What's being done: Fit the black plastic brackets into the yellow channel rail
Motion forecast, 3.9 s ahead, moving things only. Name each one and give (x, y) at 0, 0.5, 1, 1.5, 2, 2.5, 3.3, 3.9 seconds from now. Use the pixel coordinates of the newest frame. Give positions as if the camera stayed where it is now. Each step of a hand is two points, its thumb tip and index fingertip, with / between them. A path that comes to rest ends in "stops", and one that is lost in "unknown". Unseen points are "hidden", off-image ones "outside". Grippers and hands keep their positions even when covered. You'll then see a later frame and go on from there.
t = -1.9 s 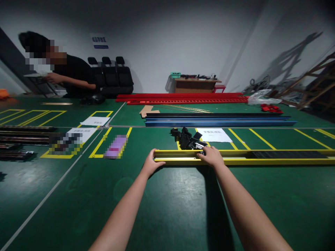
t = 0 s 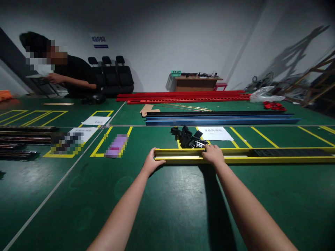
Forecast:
black plastic bracket: (205, 153) (209, 153) (209, 153) (210, 152) (211, 152) (214, 152) stops
right hand: (204, 152)/(205, 149) (205, 151)/(211, 150) (205, 151)/(211, 151) (207, 151)/(211, 151) (209, 152)/(213, 150) (209, 152)/(214, 144) (212, 151)/(215, 144) (213, 152)/(217, 142)

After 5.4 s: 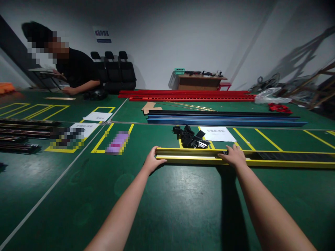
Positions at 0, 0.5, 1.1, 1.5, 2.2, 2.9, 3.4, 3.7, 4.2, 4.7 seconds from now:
black plastic bracket: (224, 153) (225, 153) (226, 154) (227, 154) (231, 154) (252, 154) (255, 151) stops
black plastic bracket: hidden hidden hidden hidden hidden hidden hidden hidden (185, 137) (168, 146)
left hand: (166, 161)/(160, 148) (166, 161)/(160, 148) (166, 161)/(160, 148) (166, 160)/(160, 148) (167, 160)/(161, 148) (167, 161)/(160, 148) (167, 160)/(160, 147) (167, 160)/(160, 147) (162, 160)/(159, 150) (158, 148)/(154, 139)
right hand: (219, 153)/(227, 145) (222, 154)/(228, 147) (223, 153)/(228, 146) (224, 153)/(228, 146) (226, 155)/(228, 147) (243, 156)/(240, 155) (244, 149)/(240, 145) (203, 143)/(200, 142) (186, 143)/(187, 139) (170, 144)/(167, 140)

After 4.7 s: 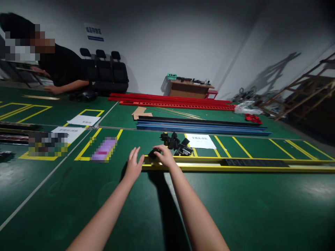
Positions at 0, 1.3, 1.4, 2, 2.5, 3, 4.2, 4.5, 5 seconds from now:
black plastic bracket: (153, 155) (140, 161) (140, 160) (140, 161) (139, 161) (139, 161) (141, 161) (141, 161) (146, 161)
left hand: (143, 157)/(140, 148) (141, 155)/(141, 157) (141, 156)/(141, 158) (142, 156)/(141, 158) (142, 156)/(141, 158) (142, 156)/(141, 158) (142, 156)/(142, 157) (138, 154)/(140, 152) (142, 154)/(143, 149)
right hand: (155, 152)/(152, 149) (150, 156)/(153, 158) (150, 156)/(153, 158) (150, 156)/(154, 158) (150, 156)/(154, 158) (150, 155)/(154, 158) (149, 156)/(154, 158) (154, 154)/(156, 153) (156, 153)/(157, 153)

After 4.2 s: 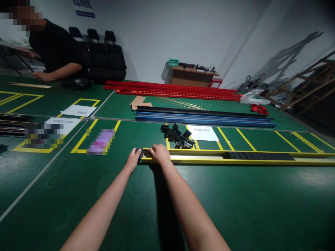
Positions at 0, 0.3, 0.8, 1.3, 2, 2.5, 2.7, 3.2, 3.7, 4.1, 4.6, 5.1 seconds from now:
left hand: (141, 149)/(141, 150) (136, 147)/(139, 144) (141, 147)/(142, 142) (142, 148)/(143, 142) (148, 160)/(146, 147) stops
right hand: (149, 149)/(153, 151) (154, 147)/(156, 146) (156, 146)/(157, 146) (154, 147)/(155, 146) (139, 156)/(146, 150) (140, 152)/(145, 149) (141, 151)/(145, 149) (140, 151)/(144, 149) (141, 152)/(147, 149) (141, 151)/(145, 149) (142, 151)/(146, 148) (142, 151)/(150, 150)

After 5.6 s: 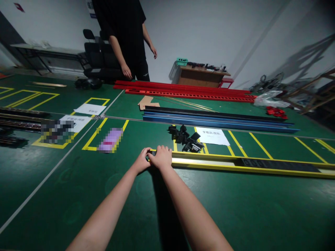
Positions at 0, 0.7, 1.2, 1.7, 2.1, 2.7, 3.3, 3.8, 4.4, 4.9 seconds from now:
black plastic bracket: (153, 154) (153, 154) (153, 154) (153, 154) (159, 154) (160, 155) (160, 155) (165, 155) stops
right hand: (149, 153)/(158, 151) (153, 152)/(158, 151) (152, 152)/(158, 151) (154, 153)/(158, 151) (155, 154)/(163, 153) (157, 154)/(163, 152) (159, 154)/(163, 152) (159, 156)/(168, 153) (160, 155)/(168, 153) (162, 153)/(168, 153)

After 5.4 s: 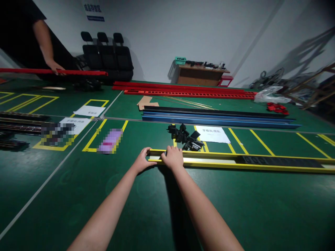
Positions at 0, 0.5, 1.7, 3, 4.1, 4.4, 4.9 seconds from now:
black plastic bracket: (165, 154) (165, 154) (169, 154) (173, 155) stops
right hand: (163, 152)/(168, 151) (164, 153)/(168, 151) (167, 153)/(172, 152) (171, 152)/(174, 151) (166, 156)/(176, 151) (169, 155)/(175, 152) (169, 155)/(174, 151)

